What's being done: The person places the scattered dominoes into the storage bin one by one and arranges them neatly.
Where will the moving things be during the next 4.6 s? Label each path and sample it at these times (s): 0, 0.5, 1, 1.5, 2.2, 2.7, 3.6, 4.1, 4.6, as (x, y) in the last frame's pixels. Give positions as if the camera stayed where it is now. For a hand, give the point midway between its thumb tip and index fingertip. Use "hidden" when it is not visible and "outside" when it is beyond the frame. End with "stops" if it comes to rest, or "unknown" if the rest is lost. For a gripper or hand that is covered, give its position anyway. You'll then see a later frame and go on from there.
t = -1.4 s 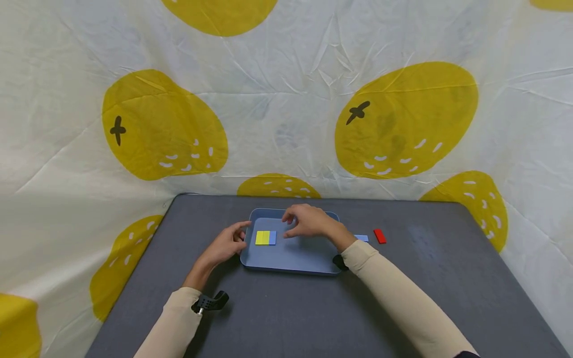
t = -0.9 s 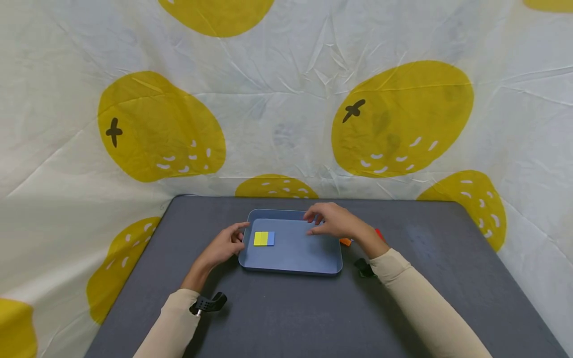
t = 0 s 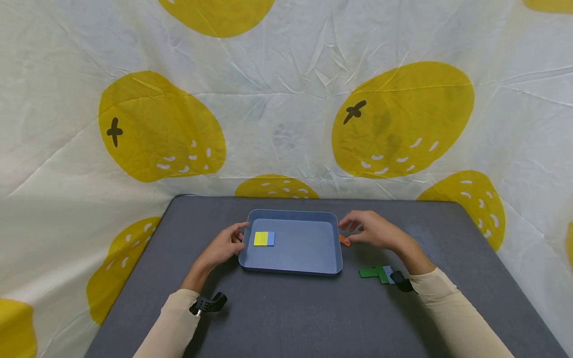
light blue domino: (389, 273) (389, 273) (389, 273) (389, 273) (389, 275) (388, 275) (382, 266) (368, 257) (356, 249)
right hand: (350, 235) (362, 247) (378, 258) (390, 269) (393, 278) (392, 278) (389, 268) (374, 259) (361, 251)

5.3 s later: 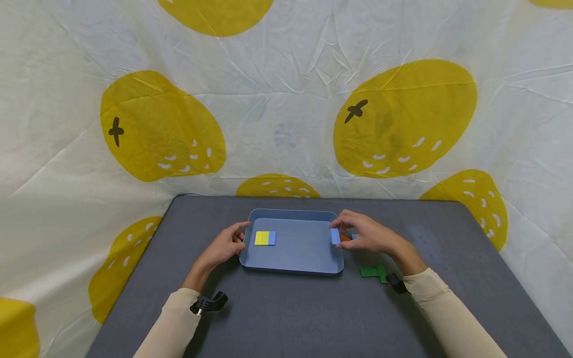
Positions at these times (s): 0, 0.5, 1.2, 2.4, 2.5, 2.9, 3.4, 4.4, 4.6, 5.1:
light blue domino: (335, 237) (319, 234) (298, 231) (281, 234) stops
right hand: (340, 239) (324, 237) (302, 233) (285, 237) (286, 238) (284, 240) (282, 239) (305, 233) (316, 233) (337, 233)

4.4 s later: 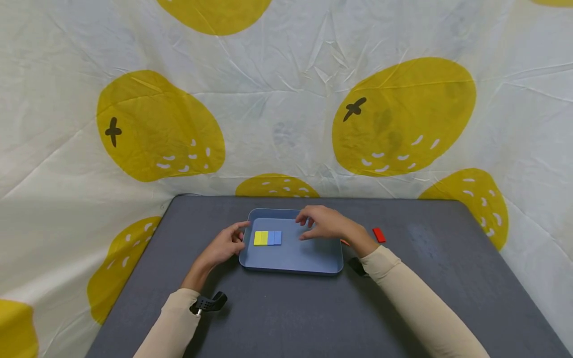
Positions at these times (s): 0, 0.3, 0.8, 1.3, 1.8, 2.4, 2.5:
right hand: (304, 232) (315, 232) (336, 233) (354, 236) (360, 239) (364, 244) unknown

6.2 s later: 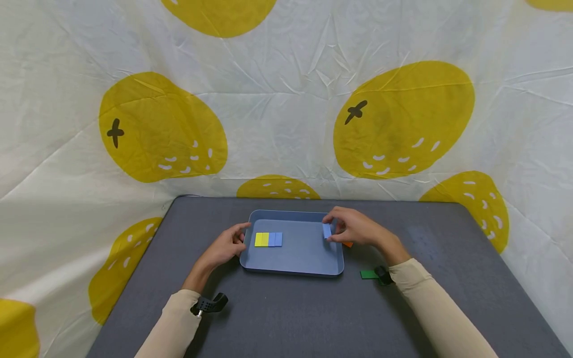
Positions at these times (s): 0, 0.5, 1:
right hand: (332, 233) (320, 232) unknown

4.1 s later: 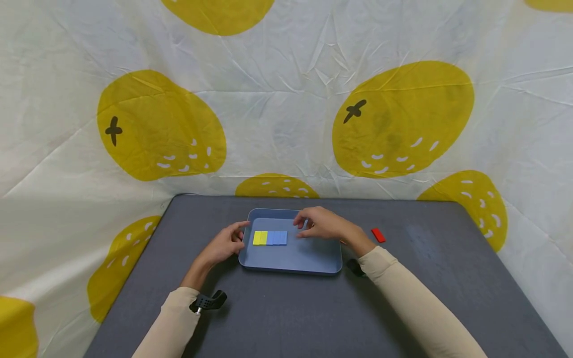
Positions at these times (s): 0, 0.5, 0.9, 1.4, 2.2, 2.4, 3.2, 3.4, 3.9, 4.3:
right hand: (302, 232) (320, 235) (333, 236) (350, 240) (372, 257) (377, 263) (383, 275) stops

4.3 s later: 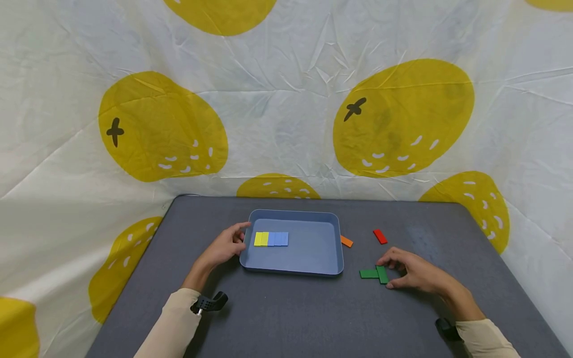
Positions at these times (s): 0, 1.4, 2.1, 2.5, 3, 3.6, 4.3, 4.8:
green domino: (382, 274) (360, 252) (343, 240) (333, 237) (323, 235) (308, 232) (297, 231) (296, 234)
right hand: (390, 277) (367, 254) (348, 243) (337, 239) (328, 237) (313, 235) (303, 234) (300, 238)

